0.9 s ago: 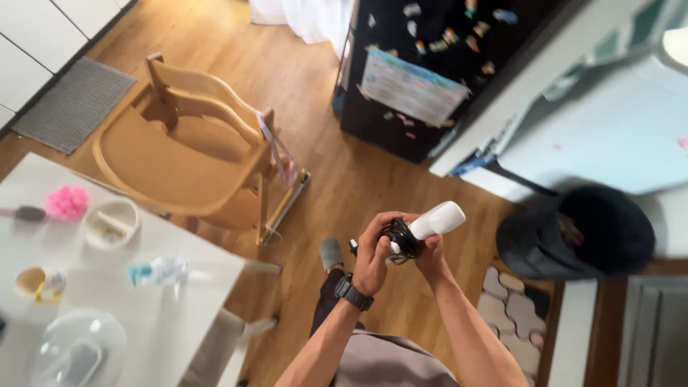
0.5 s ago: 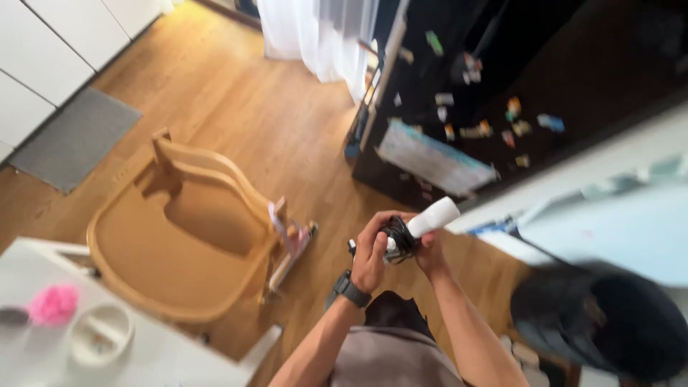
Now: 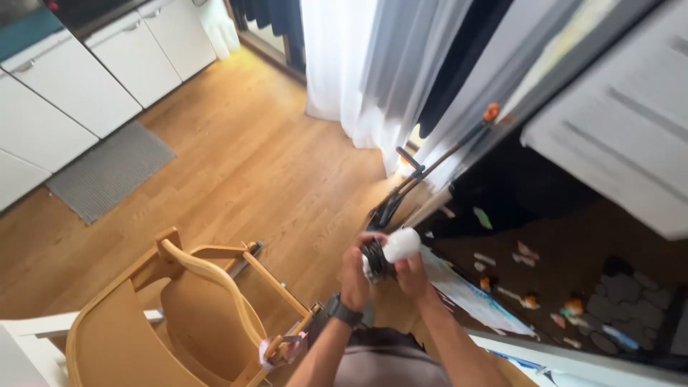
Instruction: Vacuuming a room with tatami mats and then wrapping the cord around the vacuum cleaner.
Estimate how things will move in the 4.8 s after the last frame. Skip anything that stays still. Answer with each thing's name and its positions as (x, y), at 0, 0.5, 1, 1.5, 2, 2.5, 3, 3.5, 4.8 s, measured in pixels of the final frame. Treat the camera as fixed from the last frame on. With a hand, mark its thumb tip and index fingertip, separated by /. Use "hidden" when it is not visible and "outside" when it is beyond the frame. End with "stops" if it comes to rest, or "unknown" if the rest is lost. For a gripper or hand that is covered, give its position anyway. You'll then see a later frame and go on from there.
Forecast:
white stick vacuum cleaner with wrapped black cord: (384, 255) (366, 129) (397, 84) (446, 72) (453, 92) (452, 104) (453, 110) (454, 99) (438, 87)
left hand: (355, 245)/(383, 237) (343, 110)/(369, 114) (401, 73)/(407, 62) (443, 72)/(453, 70) (448, 91)/(456, 90) (448, 102)/(454, 98) (449, 110)/(456, 107) (443, 103)/(461, 97) (372, 73)/(378, 63)
right hand: (401, 263)/(391, 239) (373, 155)/(377, 152) (404, 119)/(414, 121) (431, 98)/(438, 102) (436, 117)/(441, 119) (433, 128)/(442, 133) (434, 133)/(438, 138) (433, 123)/(451, 127) (381, 71)/(408, 61)

